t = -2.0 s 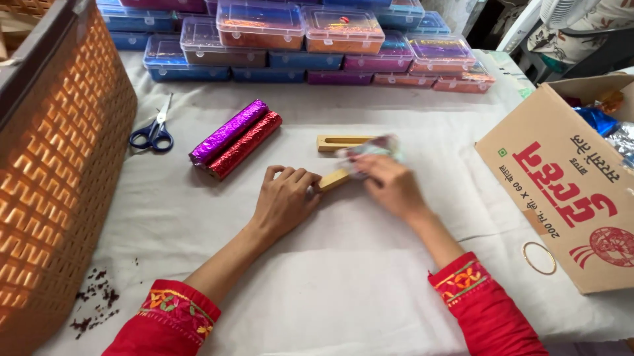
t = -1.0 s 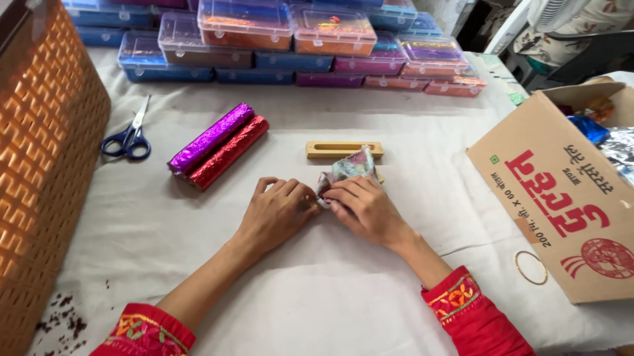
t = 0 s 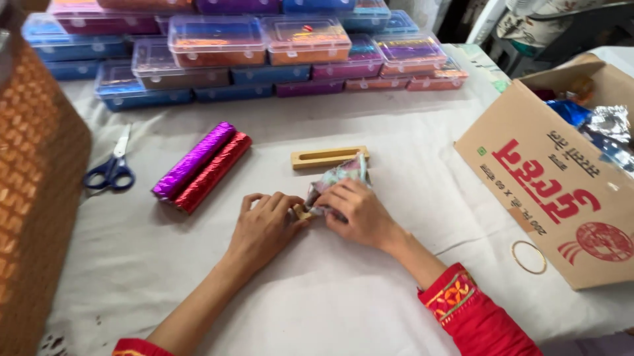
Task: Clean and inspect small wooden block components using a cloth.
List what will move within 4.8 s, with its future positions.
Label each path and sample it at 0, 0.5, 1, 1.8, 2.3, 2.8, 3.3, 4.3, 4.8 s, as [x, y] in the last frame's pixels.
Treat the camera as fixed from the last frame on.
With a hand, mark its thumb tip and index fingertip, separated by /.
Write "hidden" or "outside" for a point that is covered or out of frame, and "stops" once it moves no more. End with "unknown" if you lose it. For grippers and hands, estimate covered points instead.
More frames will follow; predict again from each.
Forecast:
patterned cleaning cloth: [342, 178] [348, 175] [327, 175] [359, 165] [362, 166] [360, 163] [367, 170] [346, 180] [350, 183]
left hand: [308, 224]/[299, 205] [301, 219]/[294, 199] [305, 221]/[294, 203] [306, 220]/[292, 205] [305, 221]/[293, 204] [297, 220]/[293, 207] [293, 219]/[296, 195] [303, 226]/[301, 213] [301, 225]/[288, 186]
right hand: [328, 214]/[321, 202] [327, 212]/[320, 199] [324, 211]/[312, 192] [358, 187]/[339, 176] [356, 188]/[343, 176] [355, 185]/[341, 173] [360, 189]/[345, 178] [337, 201]/[326, 191] [341, 206]/[324, 189]

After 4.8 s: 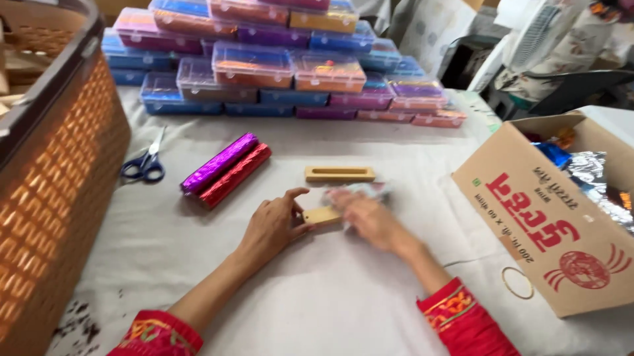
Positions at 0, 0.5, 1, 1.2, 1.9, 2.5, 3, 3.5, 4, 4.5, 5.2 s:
patterned cleaning cloth: [359, 196] [364, 193] [341, 193] [366, 184] [340, 202] [347, 195] [341, 199] [343, 199] [340, 202] [339, 201] [346, 199]
left hand: [311, 229]/[304, 193] [313, 228]/[303, 214] [299, 220]/[294, 208] [307, 219]/[296, 209] [311, 232]/[313, 194] [316, 231]/[313, 198] [312, 231]/[311, 198] stops
right hand: [349, 215]/[334, 199] [362, 214]/[346, 198] [342, 219]/[320, 200] [364, 207]/[350, 190] [328, 234]/[315, 223] [341, 225]/[330, 213] [334, 224]/[321, 215] [326, 231]/[313, 220] [330, 228]/[319, 219] [326, 229]/[315, 220] [337, 224]/[329, 215]

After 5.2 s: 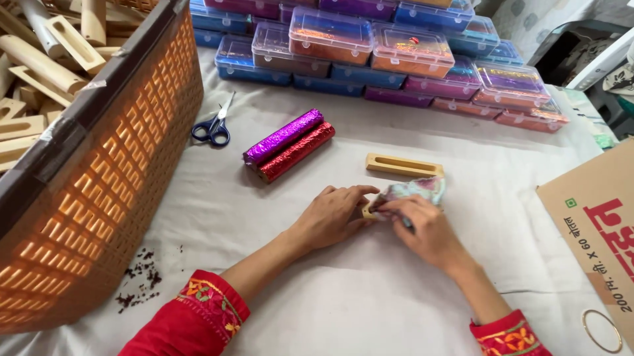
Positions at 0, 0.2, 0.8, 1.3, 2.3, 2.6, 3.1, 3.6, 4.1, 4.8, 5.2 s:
patterned cleaning cloth: [411, 194] [442, 193] [438, 185] [430, 192] [428, 187] [407, 190] [403, 189] [404, 191] [404, 188] [436, 182] [426, 183]
slotted wooden block: [400, 211] [400, 208] [404, 204] [407, 203] [399, 199] [395, 203] [398, 200] [404, 204] [403, 200] [395, 199] [396, 204]
left hand: [370, 224]/[376, 189] [370, 223]/[373, 189] [374, 221]/[363, 206] [363, 214]/[361, 203] [366, 210]/[365, 199] [369, 212]/[365, 193] [367, 215]/[365, 205] [370, 219]/[367, 204] [370, 213]/[361, 195] [371, 213]/[363, 193] [375, 226]/[372, 205]
right hand: [398, 219]/[390, 208] [418, 210]/[413, 199] [420, 203]/[415, 194] [406, 215]/[401, 190] [422, 207]/[408, 189] [398, 218]/[380, 203] [402, 218]/[387, 210] [395, 218]/[384, 210] [388, 224]/[378, 205] [423, 195]/[418, 180] [415, 205]/[408, 192]

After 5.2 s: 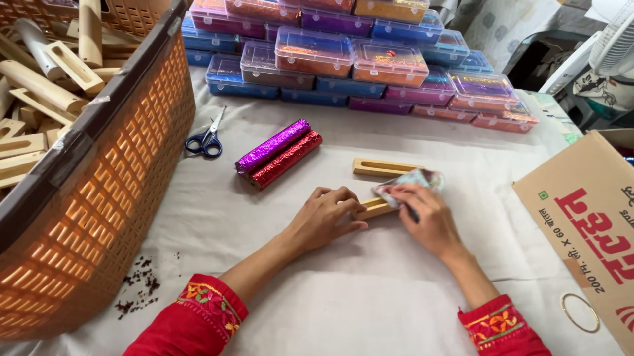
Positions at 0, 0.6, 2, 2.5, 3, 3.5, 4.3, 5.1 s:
patterned cleaning cloth: [410, 185] [414, 185] [426, 188] [422, 190] [403, 186] [404, 186] [405, 184] [420, 180]
left hand: [363, 228]/[360, 208] [363, 227]/[348, 211] [361, 217]/[352, 202] [361, 217]/[351, 203] [361, 219]/[351, 204] [363, 219]/[351, 204] [355, 210]/[353, 189] [361, 208]/[357, 197]
right hand: [401, 206]/[394, 194] [406, 210]/[400, 202] [409, 205]/[405, 197] [400, 208]/[396, 201] [394, 211]/[385, 196] [398, 215]/[387, 204] [403, 207]/[392, 194] [416, 199]/[406, 190]

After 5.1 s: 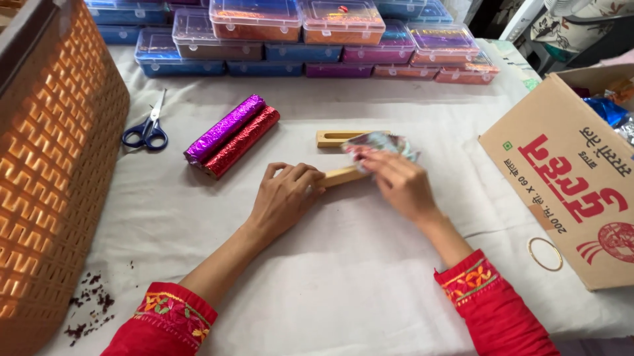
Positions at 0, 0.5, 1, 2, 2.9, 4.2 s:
patterned cleaning cloth: [381, 149] [378, 154] [380, 156] [378, 159] [359, 158] [378, 151]
right hand: [380, 169]/[368, 162] [370, 177]/[364, 168] [374, 176]/[368, 168] [374, 183]/[369, 169] [349, 188]/[334, 174] [371, 171]/[359, 160]

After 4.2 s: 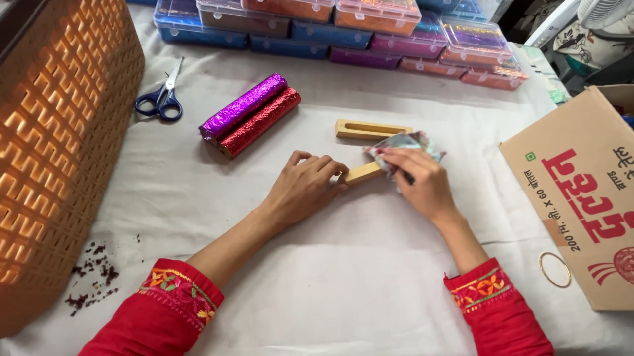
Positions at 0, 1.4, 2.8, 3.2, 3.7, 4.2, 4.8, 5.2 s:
patterned cleaning cloth: [404, 151] [380, 163] [441, 153] [430, 155] [380, 168] [386, 165] [408, 162] [389, 154]
slotted wooden block: [371, 171] [374, 176] [448, 140] stops
slotted wooden block: [373, 131] [373, 131] [374, 137] [376, 167] [375, 177] [370, 173] [369, 175] [368, 170]
left hand: [347, 193]/[341, 175] [346, 193]/[332, 179] [330, 167]/[332, 150] [339, 180]/[335, 154] [343, 197]/[329, 180] [337, 191]/[326, 175] [339, 193]/[327, 176] [343, 190]/[325, 173]
right hand: [394, 171]/[384, 158] [361, 197]/[358, 182] [402, 159]/[395, 136] [400, 172]/[400, 162] [362, 189]/[358, 178] [371, 187]/[360, 168] [393, 174]/[388, 166] [382, 183]/[366, 163]

